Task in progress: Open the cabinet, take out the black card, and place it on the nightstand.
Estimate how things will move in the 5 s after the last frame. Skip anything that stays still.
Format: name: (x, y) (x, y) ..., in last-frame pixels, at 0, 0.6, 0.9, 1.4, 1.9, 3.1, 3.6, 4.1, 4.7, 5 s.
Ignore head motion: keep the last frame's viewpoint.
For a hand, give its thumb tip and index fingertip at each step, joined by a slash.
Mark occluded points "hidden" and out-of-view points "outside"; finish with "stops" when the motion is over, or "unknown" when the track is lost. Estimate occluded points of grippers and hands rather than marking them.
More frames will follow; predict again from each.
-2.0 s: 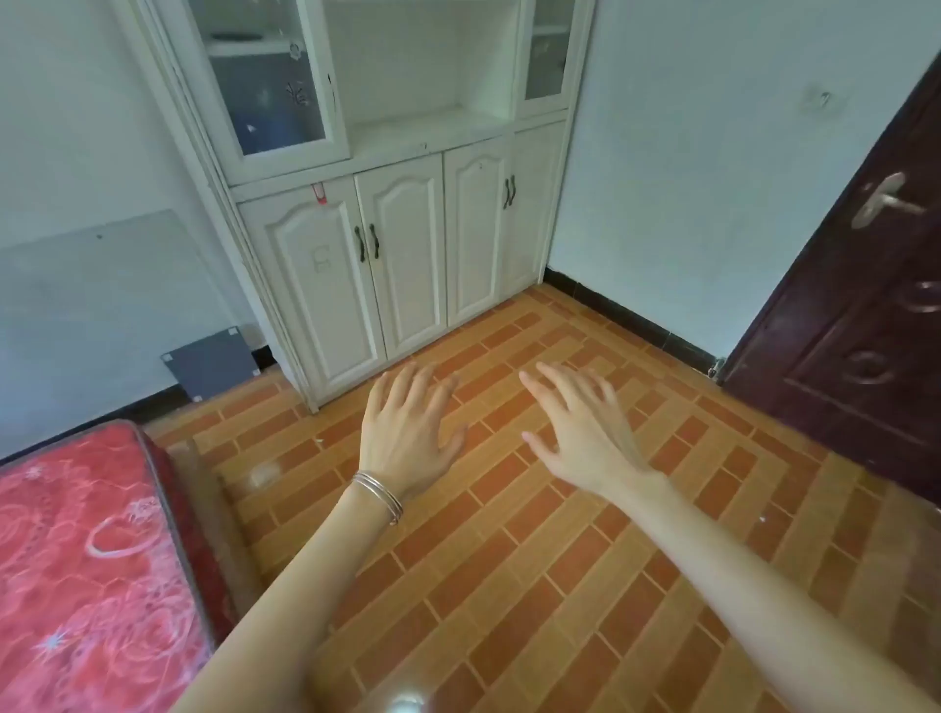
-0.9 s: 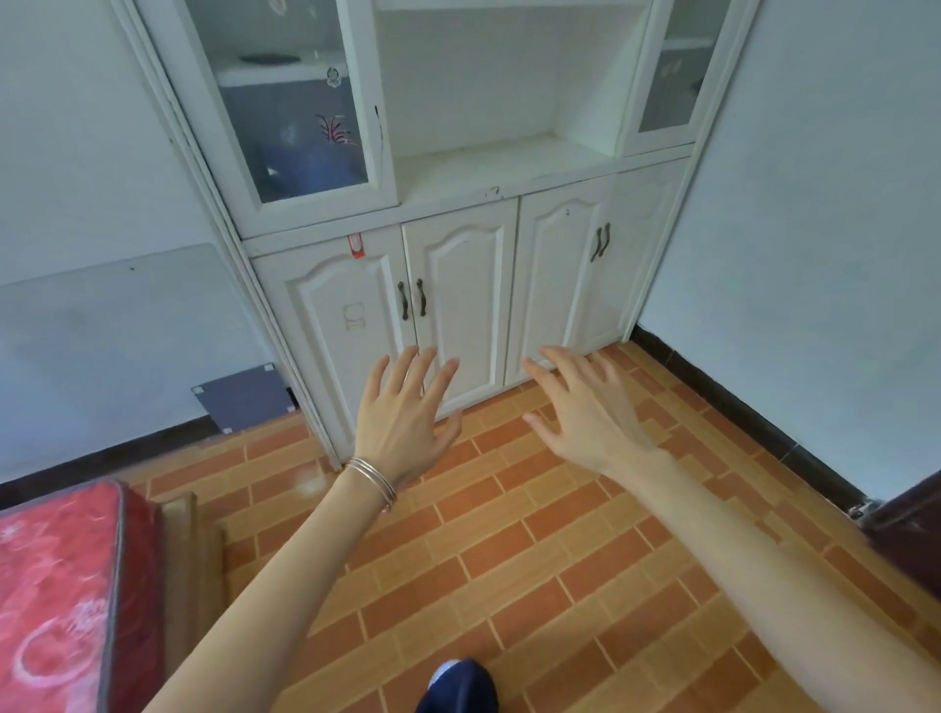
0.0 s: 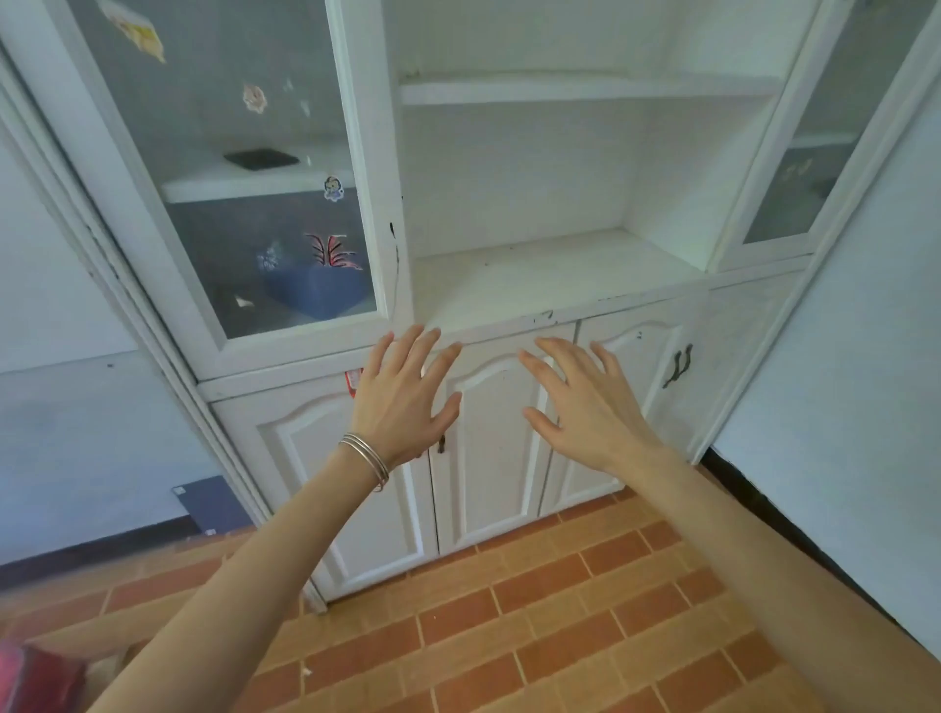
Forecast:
white-framed glass cabinet door with yellow and red stickers: (243, 154) (243, 154) (243, 154) (226, 48) (264, 54) outside stops
left hand: (455, 391)/(446, 352) (432, 218)/(421, 190) (406, 176)/(403, 148) (403, 169)/(394, 163) (417, 183)/(401, 184) outside outside (328, 323)/(321, 285) (679, 225)/(676, 201) (735, 207)/(732, 186)
right hand: (528, 406)/(530, 361) (491, 218)/(488, 183) (460, 151)/(459, 112) (442, 147)/(439, 86) (455, 175)/(446, 134) (242, 319)/(214, 256) (211, 329)/(186, 264) (441, 286)/(437, 245) (760, 241)/(768, 195) (807, 223)/(815, 181)

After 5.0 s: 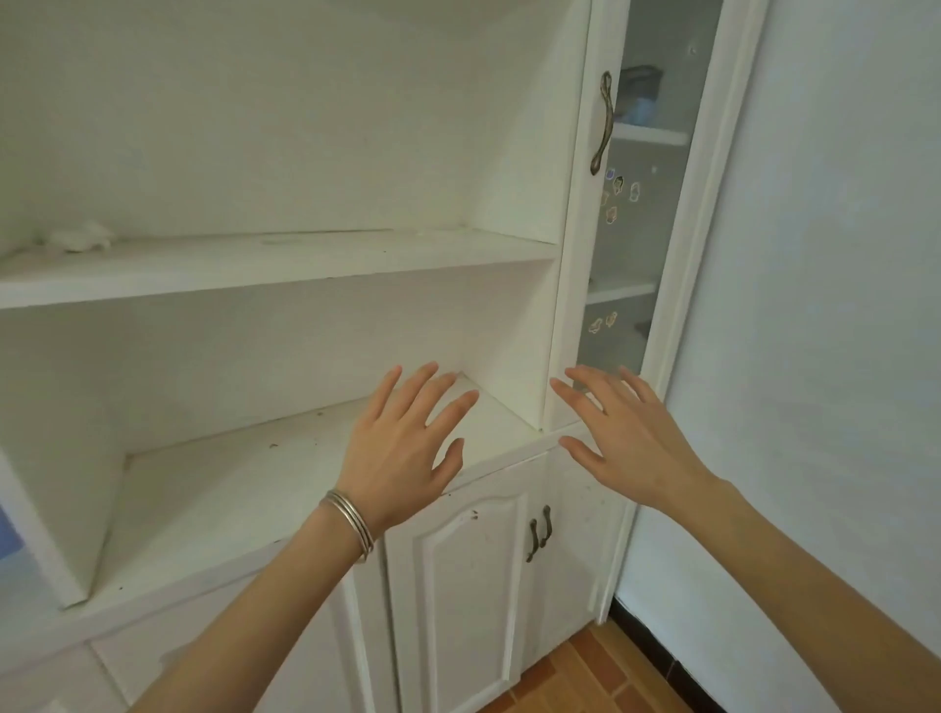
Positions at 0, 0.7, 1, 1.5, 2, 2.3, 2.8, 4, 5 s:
left hand: (455, 437)/(459, 399) (106, 459)/(112, 414) outside outside outside outside unknown
right hand: (565, 440)/(564, 384) (239, 411)/(236, 364) (3, 416)/(2, 361) outside outside outside outside unknown

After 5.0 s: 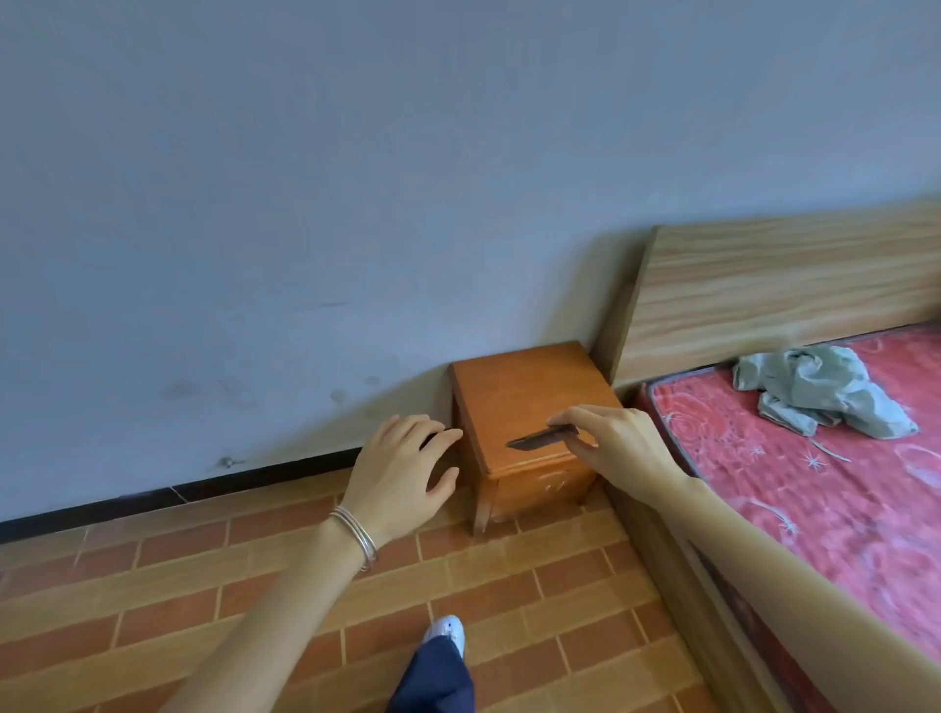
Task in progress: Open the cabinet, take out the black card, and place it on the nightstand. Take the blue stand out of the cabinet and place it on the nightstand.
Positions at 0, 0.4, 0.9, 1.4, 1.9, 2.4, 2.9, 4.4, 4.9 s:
black card booklet with gold lettering: (541, 437) (496, 348) (469, 366) (483, 406) (471, 387) (466, 371) stops
left hand: (452, 467)/(452, 443) (446, 356)/(446, 347) (452, 377)/(449, 370) (463, 405)/(459, 393) (462, 395)/(455, 377) (463, 371)/(458, 353) (604, 282)/(613, 271) unknown
right hand: (568, 432)/(553, 423) (509, 338)/(501, 330) (480, 358)/(476, 355) (499, 414)/(492, 401) (472, 387)/(467, 374) (471, 362)/(469, 344) (635, 289)/(645, 274) unknown

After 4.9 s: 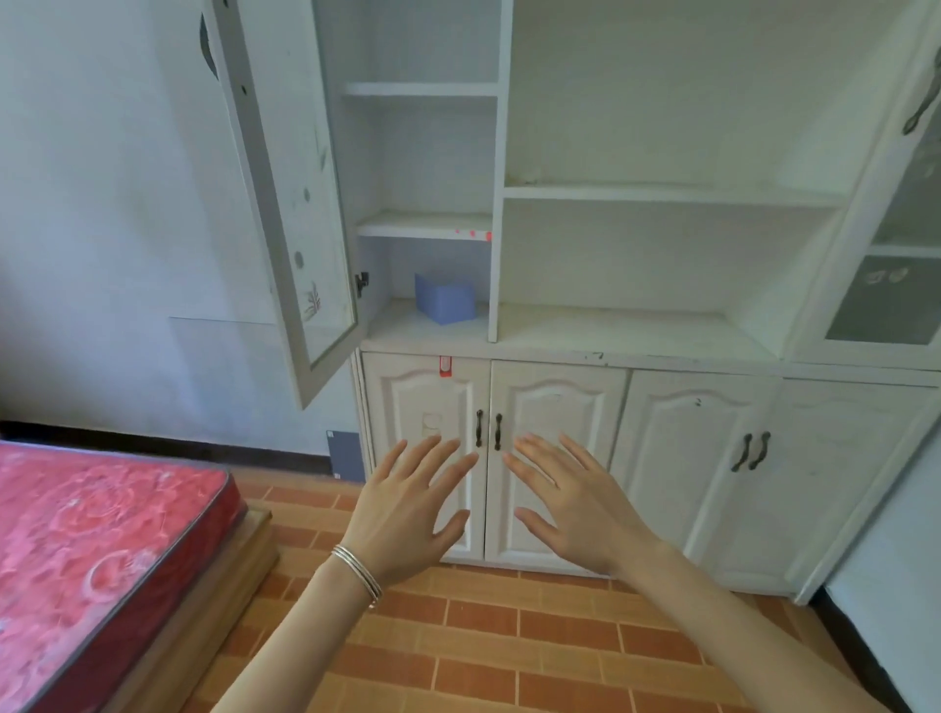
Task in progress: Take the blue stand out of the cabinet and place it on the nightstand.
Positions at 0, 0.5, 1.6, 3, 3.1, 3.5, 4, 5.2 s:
blue L-shaped stand: (444, 300) (444, 300) (434, 285) (434, 367) (431, 386) (373, 586) outside hidden
left hand: (467, 513)/(467, 462) (422, 382)/(428, 352) (418, 308)/(417, 298) (395, 420)/(367, 412) (384, 446)/(368, 440) (335, 701)/(342, 701) outside unknown
right hand: (514, 506)/(507, 453) (462, 366)/(460, 337) (447, 308)/(446, 288) (448, 362)/(442, 350) (443, 373)/(434, 371) (371, 581)/(348, 583) outside unknown

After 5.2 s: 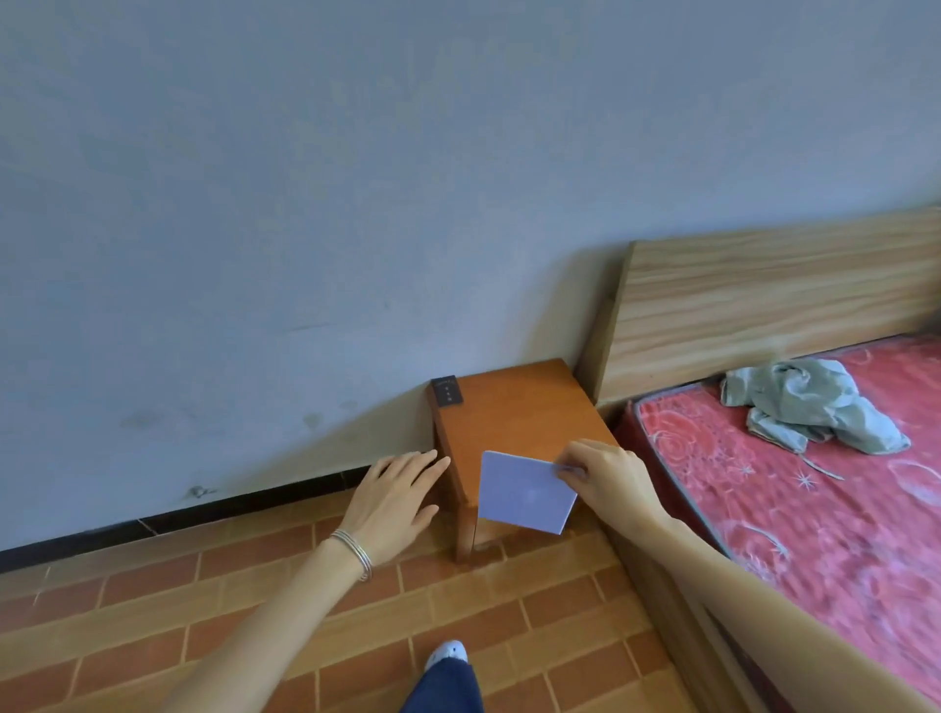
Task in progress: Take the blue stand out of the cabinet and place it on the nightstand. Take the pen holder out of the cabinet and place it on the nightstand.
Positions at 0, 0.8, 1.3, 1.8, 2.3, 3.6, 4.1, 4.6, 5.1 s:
blue L-shaped stand: (525, 491) (510, 370) (494, 372) (486, 381) (476, 361) (510, 288) hidden hidden hidden
left hand: (428, 525)/(439, 472) (453, 435)/(456, 408) (457, 433)/(457, 410) (462, 423)/(455, 398) (454, 409)/(457, 390) (599, 346)/(624, 332) (778, 655)/(876, 700) unknown
right hand: (567, 472)/(564, 474) (529, 398)/(526, 388) (492, 368)/(492, 368) (496, 434)/(490, 419) (467, 395)/(470, 387) (635, 375)/(658, 351) outside unknown

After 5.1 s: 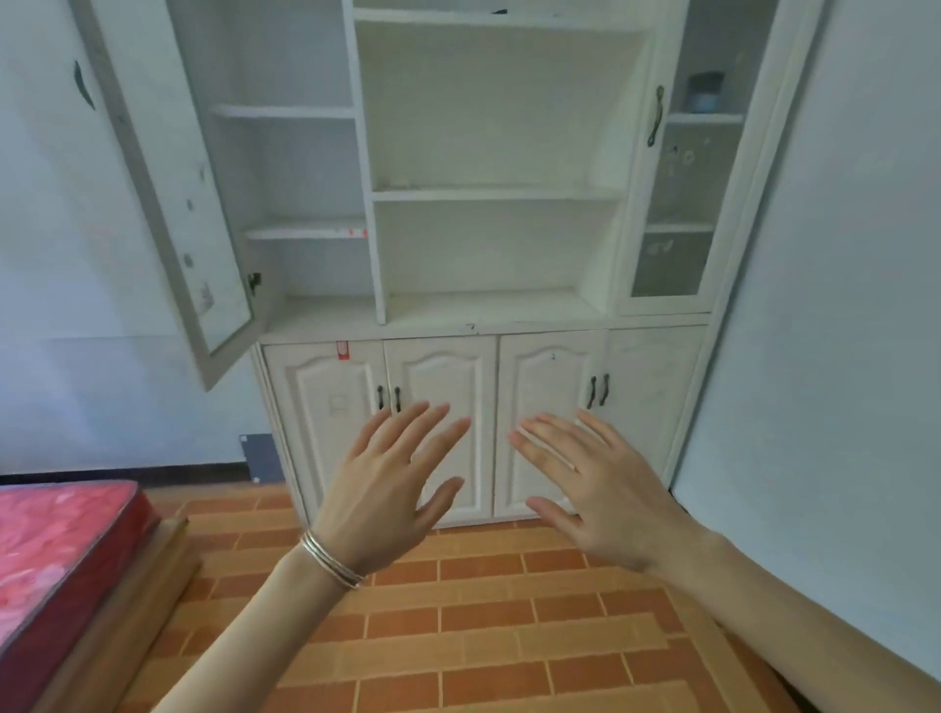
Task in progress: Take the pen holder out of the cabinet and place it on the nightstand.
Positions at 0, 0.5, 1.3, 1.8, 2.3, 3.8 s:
left hand: (460, 476)/(461, 421) (492, 375)/(498, 340) (606, 293)/(606, 277) (617, 278)/(617, 264) (597, 214)/(599, 201) (627, 222)/(633, 214)
right hand: (525, 495)/(512, 426) (547, 379)/(543, 340) (641, 298)/(635, 279) (643, 281)/(638, 267) (622, 223)/(621, 211) (668, 232)/(675, 230)

